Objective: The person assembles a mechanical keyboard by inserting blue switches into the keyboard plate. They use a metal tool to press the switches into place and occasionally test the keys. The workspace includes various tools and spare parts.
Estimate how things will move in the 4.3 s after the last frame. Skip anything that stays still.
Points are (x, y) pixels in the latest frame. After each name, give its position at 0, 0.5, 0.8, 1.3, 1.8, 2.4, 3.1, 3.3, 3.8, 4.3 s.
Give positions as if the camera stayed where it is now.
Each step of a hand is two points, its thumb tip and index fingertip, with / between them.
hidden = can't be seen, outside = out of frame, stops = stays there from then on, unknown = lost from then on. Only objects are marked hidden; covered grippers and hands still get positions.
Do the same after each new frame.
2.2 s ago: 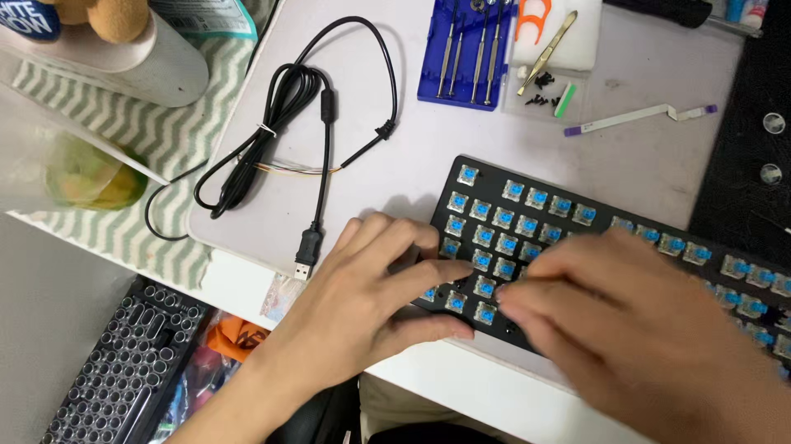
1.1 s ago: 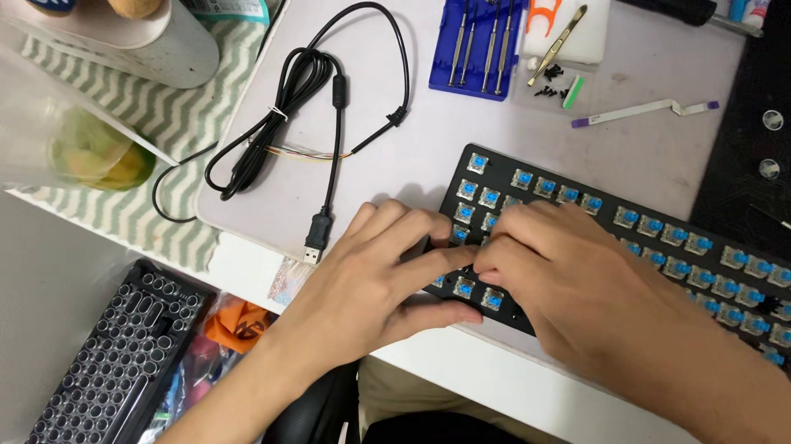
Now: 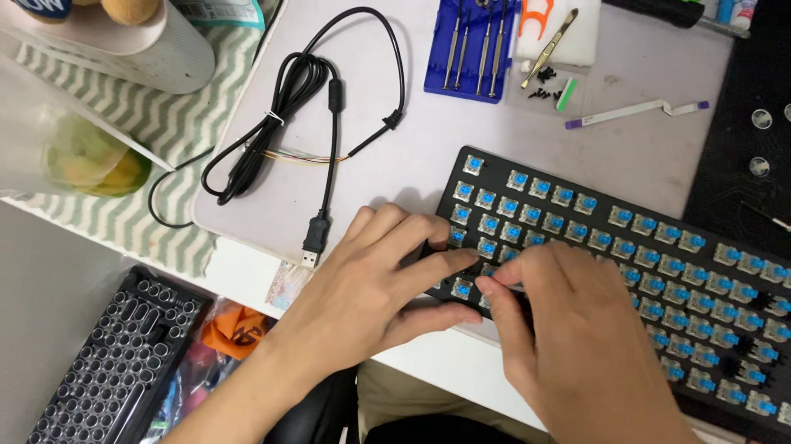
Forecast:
left hand: (476, 316)/(472, 254) (475, 312)/(472, 255) (480, 311)/(469, 253) (476, 308)/(471, 249) (480, 312)/(476, 252) (469, 265)/(475, 270) (480, 259)/(451, 267) (466, 243)/(431, 242) (451, 233)/(432, 243) (470, 257)/(428, 250)
right hand: (486, 292)/(504, 291) (495, 280)/(515, 302) (487, 260)/(525, 286) (485, 276)/(507, 299) (490, 278)/(514, 302) (491, 288)/(513, 311) (489, 294)/(509, 311) (491, 287)/(499, 293) (486, 294)/(494, 306) (485, 297)/(505, 317)

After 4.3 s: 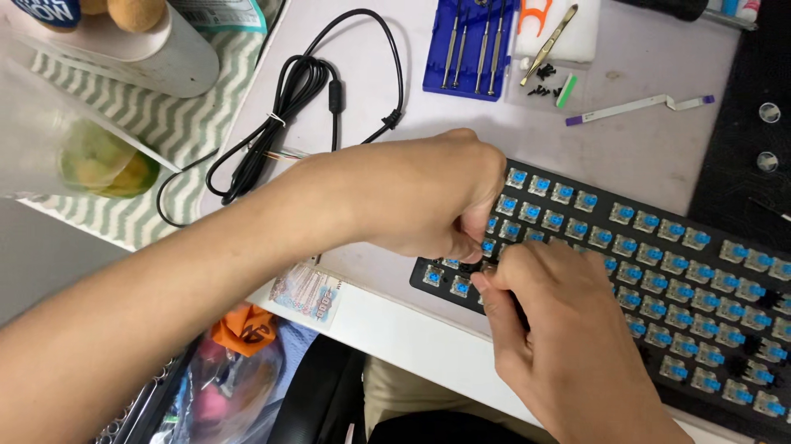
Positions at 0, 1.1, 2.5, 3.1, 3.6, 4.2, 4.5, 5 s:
left hand: (470, 248)/(427, 240) (456, 248)/(435, 257) (454, 249)/(446, 251) (432, 237)/(433, 251) (469, 255)/(465, 263) (461, 309)/(469, 253) (461, 309)/(471, 254) (462, 309)/(460, 255)
right hand: (485, 287)/(505, 307) (487, 281)/(508, 310) (527, 276)/(529, 277) (514, 272)/(517, 273) (518, 271)/(519, 268) (494, 261)/(493, 255) (498, 251)/(497, 251) (497, 256)/(502, 274)

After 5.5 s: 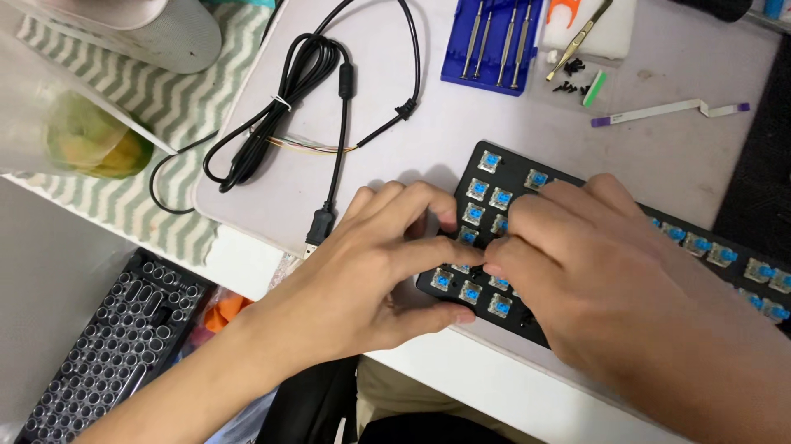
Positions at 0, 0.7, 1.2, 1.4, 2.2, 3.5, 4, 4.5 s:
left hand: (471, 323)/(482, 261) (473, 324)/(486, 262) (472, 322)/(482, 263) (471, 324)/(481, 264) (474, 322)/(487, 265) (466, 323)/(483, 265) (466, 327)/(485, 254) (488, 316)/(496, 256)
right hand: (522, 265)/(518, 286) (498, 265)/(499, 272) (499, 261)/(499, 271) (503, 262)/(529, 287) (497, 257)/(499, 268) (536, 284)/(538, 275) (593, 252)/(590, 241) (690, 195)/(678, 181)

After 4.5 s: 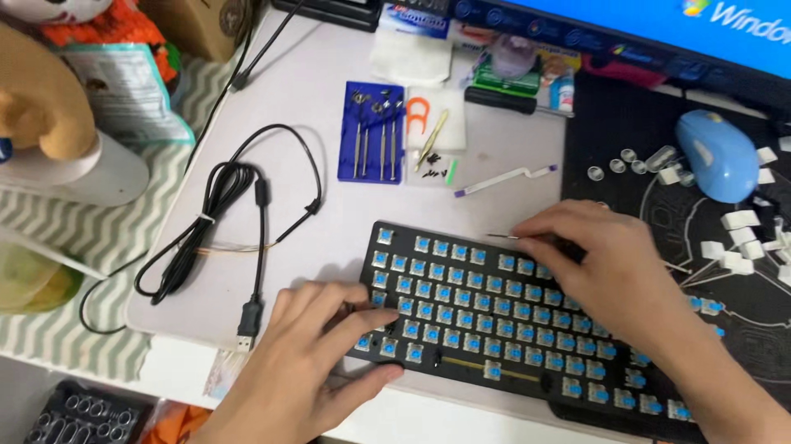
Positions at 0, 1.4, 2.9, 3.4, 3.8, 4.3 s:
gold metal tweezers: (431, 139) (468, 370) (448, 361) (446, 366) (448, 365) (450, 360)
small silver precision screwdriver: (517, 237) (511, 254) stops
right hand: (525, 241)/(517, 232) (426, 359)/(420, 358) (410, 343)/(406, 350) stops

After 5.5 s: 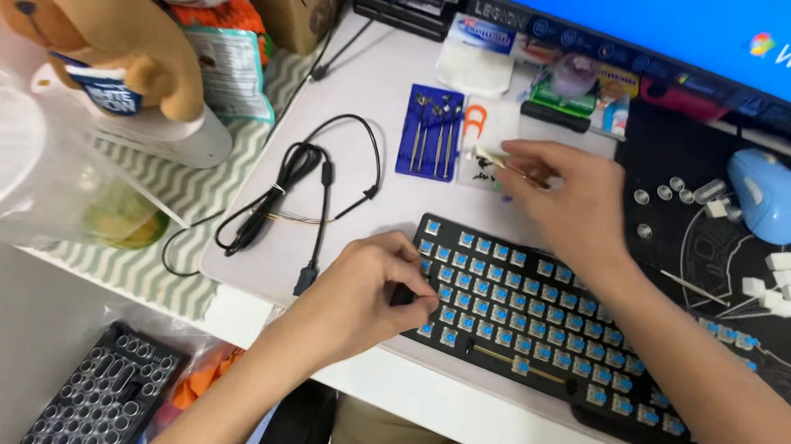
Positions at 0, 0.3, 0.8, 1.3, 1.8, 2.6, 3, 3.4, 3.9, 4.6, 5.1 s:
gold metal tweezers: (510, 169) (467, 137) (467, 150) stops
small silver precision screwdriver: hidden hidden hidden hidden hidden (559, 302) (507, 324) (479, 312) (472, 312) (469, 316) (458, 324)
left hand: (435, 304)/(444, 308) (433, 302)/(438, 300) (436, 289)/(443, 287) (425, 289)/(429, 297) (403, 279)/(412, 286) (432, 299)/(440, 296) (434, 312)/(438, 290) (434, 312)/(437, 287) (438, 301)/(439, 291) stops
right hand: (502, 172)/(503, 147) (465, 139)/(458, 129) (476, 163)/(473, 149) (548, 212)/(543, 195) (575, 223)/(558, 216) (548, 300)/(530, 288) (507, 326)/(500, 334) (479, 310)/(479, 314) (473, 310)/(472, 311) (461, 322)/(459, 314) (454, 325)/(442, 308)

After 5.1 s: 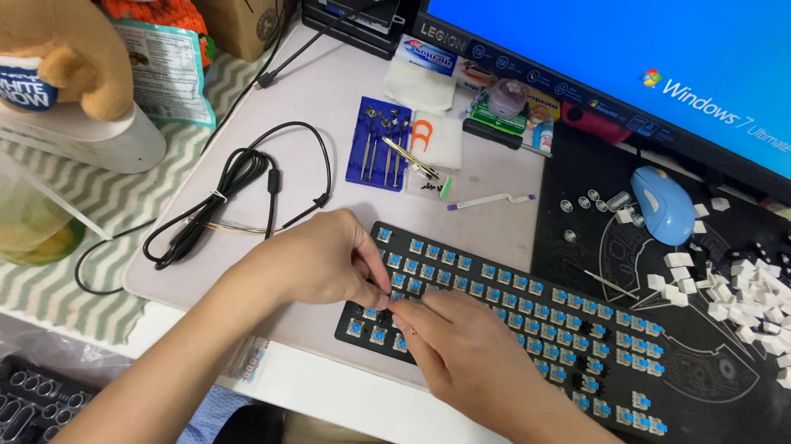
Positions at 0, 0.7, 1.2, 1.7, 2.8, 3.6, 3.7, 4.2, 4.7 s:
small silver precision screwdriver: (405, 323) (405, 317) (405, 312) (408, 300) (415, 305) (461, 288) (441, 307) (421, 317) (413, 304)
left hand: (388, 306)/(384, 296) (367, 304)/(377, 307) (371, 346)/(380, 304) (380, 355)/(378, 312) (377, 359)/(359, 317) (381, 362)/(370, 306) (384, 362)/(373, 306) (384, 355)/(374, 301) (386, 350)/(378, 303)
right hand: (401, 326)/(389, 310) (389, 323)/(399, 331) (390, 319)/(387, 314) (382, 308)/(394, 312) (392, 312)/(392, 320) (460, 277)/(434, 295) (441, 297)/(424, 311) (408, 317)/(392, 329) (407, 305)/(389, 314)

